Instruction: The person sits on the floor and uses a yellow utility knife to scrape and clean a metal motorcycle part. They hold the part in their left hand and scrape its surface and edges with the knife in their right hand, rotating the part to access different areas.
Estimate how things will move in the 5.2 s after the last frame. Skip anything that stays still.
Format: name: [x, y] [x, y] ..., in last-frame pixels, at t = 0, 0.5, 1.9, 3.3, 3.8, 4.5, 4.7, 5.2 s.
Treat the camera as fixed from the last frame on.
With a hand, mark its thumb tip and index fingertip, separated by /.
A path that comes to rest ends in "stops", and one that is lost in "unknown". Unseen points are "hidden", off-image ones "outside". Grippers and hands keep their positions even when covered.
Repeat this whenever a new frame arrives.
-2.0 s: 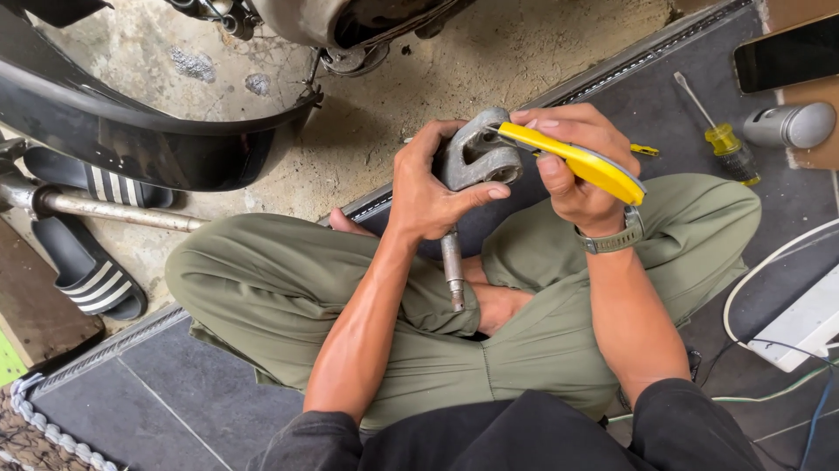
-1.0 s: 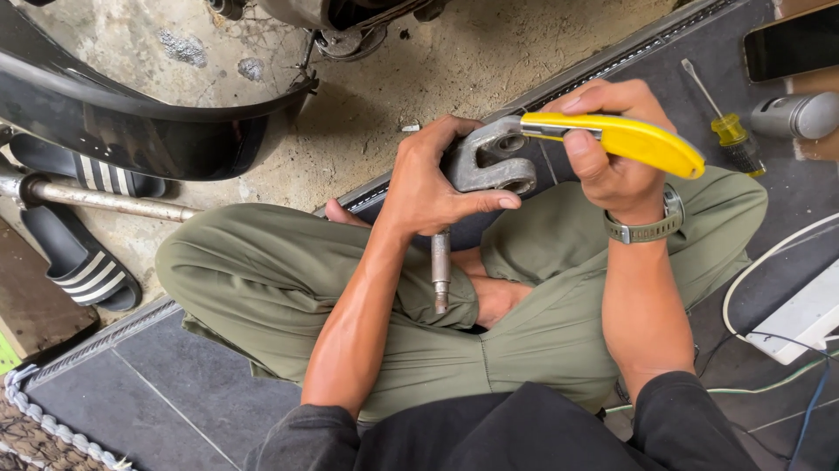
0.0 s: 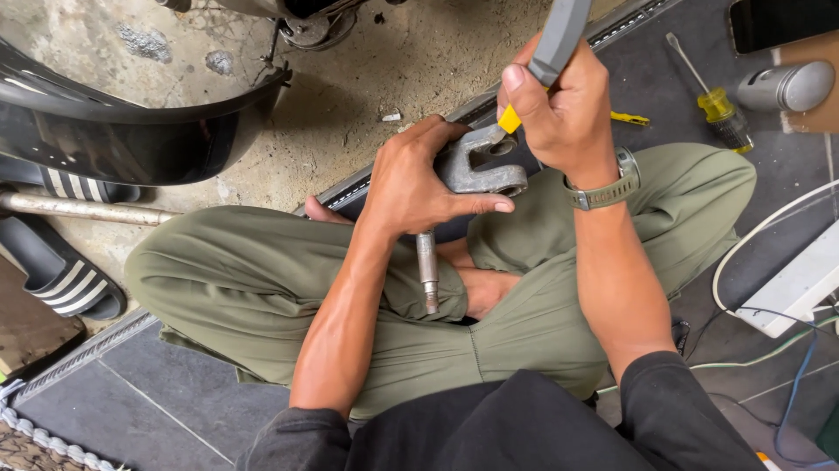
yellow and gray utility knife: [548, 55] [516, 73] [511, 75] [511, 83] [514, 81] [509, 82] [509, 89] [503, 92]
left hand: [510, 211]/[470, 136] [511, 216]/[477, 143] [508, 211]/[472, 149] [505, 207]/[460, 164] [502, 208]/[456, 166] [502, 209]/[462, 171] [501, 213]/[469, 172] [501, 216]/[465, 177]
right hand: [508, 66]/[515, 82] [481, 86]/[492, 89] [477, 90]/[494, 95] [474, 93]/[500, 93] [474, 93]/[499, 93] [476, 95]/[494, 93] [475, 104]/[497, 100] [470, 111]/[495, 108]

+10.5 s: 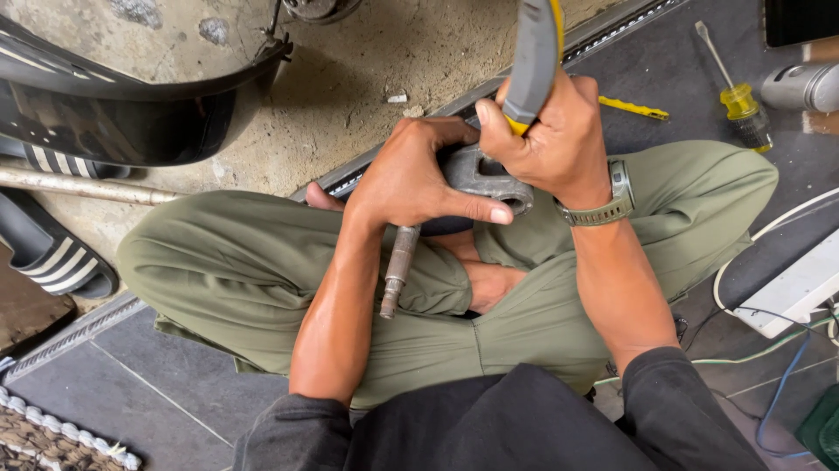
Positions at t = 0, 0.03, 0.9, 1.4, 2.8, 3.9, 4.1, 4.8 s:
gray forked metal part with shaft: [460, 175] [461, 176] [431, 114] [433, 114] [453, 139] [467, 155] [454, 157] [450, 176]
yellow and gray utility knife: [530, 79] [542, 80] [710, 30] [675, 47] [552, 166] [556, 194] [563, 198] [567, 192]
left hand: [510, 216]/[486, 162] [510, 217]/[489, 161] [497, 109]/[410, 60] [494, 118]/[430, 66] [424, 82]/[471, 121] [406, 109]/[464, 142] [444, 189]/[479, 103] [489, 234]/[482, 107]
right hand: [488, 100]/[507, 104] [499, 95]/[513, 107] [689, 4]/[674, 25] [627, 54]/[624, 33] [508, 142]/[513, 113] [510, 169]/[511, 136] [519, 173]/[516, 145] [522, 190]/[531, 153]

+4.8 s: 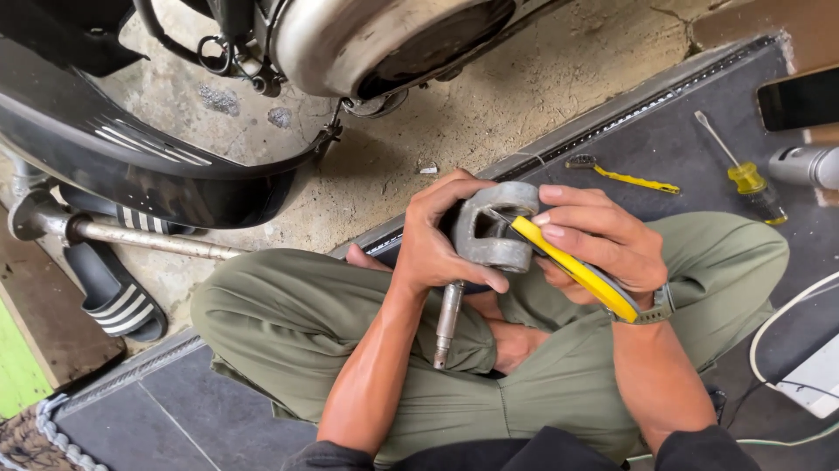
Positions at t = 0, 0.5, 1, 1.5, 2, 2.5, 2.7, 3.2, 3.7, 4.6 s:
gray forked metal part with shaft: [471, 247] [466, 246] [468, 238] [465, 230] [475, 237] [475, 237] [476, 235] [479, 235] [473, 228] [473, 211]
yellow and gray utility knife: [574, 263] [578, 258] [603, 243] [591, 233] [634, 202] [631, 218] [637, 201] [607, 210] [593, 209] [587, 189]
left hand: [505, 299]/[499, 191] [513, 288]/[496, 191] [523, 268]/[494, 185] [525, 253]/[485, 185] [535, 269]/[493, 192] [531, 270]/[492, 190] [535, 270]/[493, 188] [535, 269]/[494, 184] [530, 251]/[478, 176] [510, 198]/[470, 163]
right hand: [534, 260]/[541, 230] [538, 254]/[548, 231] [556, 239]/[574, 208] [542, 238]/[555, 208] [573, 207]/[582, 180] [561, 224]/[572, 204] [576, 222]/[575, 193] [559, 229]/[551, 208] [560, 220]/[553, 199] [538, 204]/[549, 180]

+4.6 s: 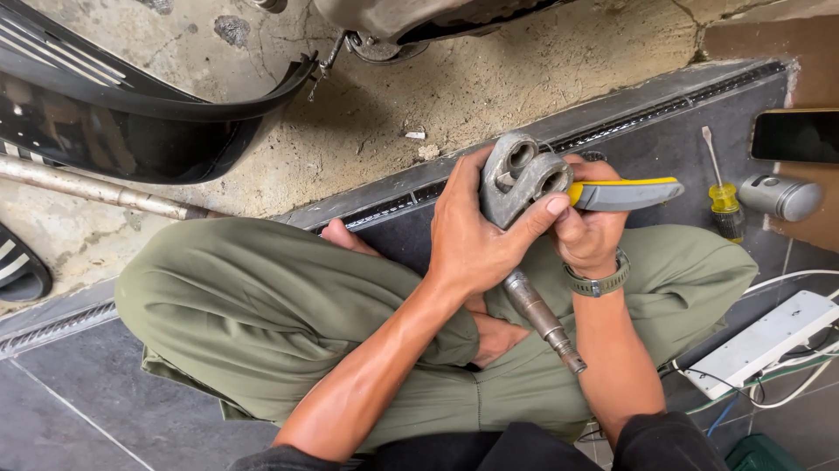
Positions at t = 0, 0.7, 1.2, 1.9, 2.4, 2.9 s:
gray forked metal part with shaft: [506, 209] [511, 214] [509, 213] [527, 233] [520, 231] [516, 231]
yellow and gray utility knife: [611, 195] [613, 200] [618, 197] [677, 212] [633, 226] [623, 220]
left hand: [561, 205]/[505, 149] [566, 212]/[511, 163] [565, 215]/[506, 168] [587, 256]/[540, 177] [581, 254]/[537, 176] [578, 254]/[534, 175]
right hand: [556, 203]/[568, 176] [564, 221]/[569, 187] [567, 215]/[574, 186] [657, 213]/[654, 188] [599, 232]/[608, 192] [595, 237]/[595, 192]

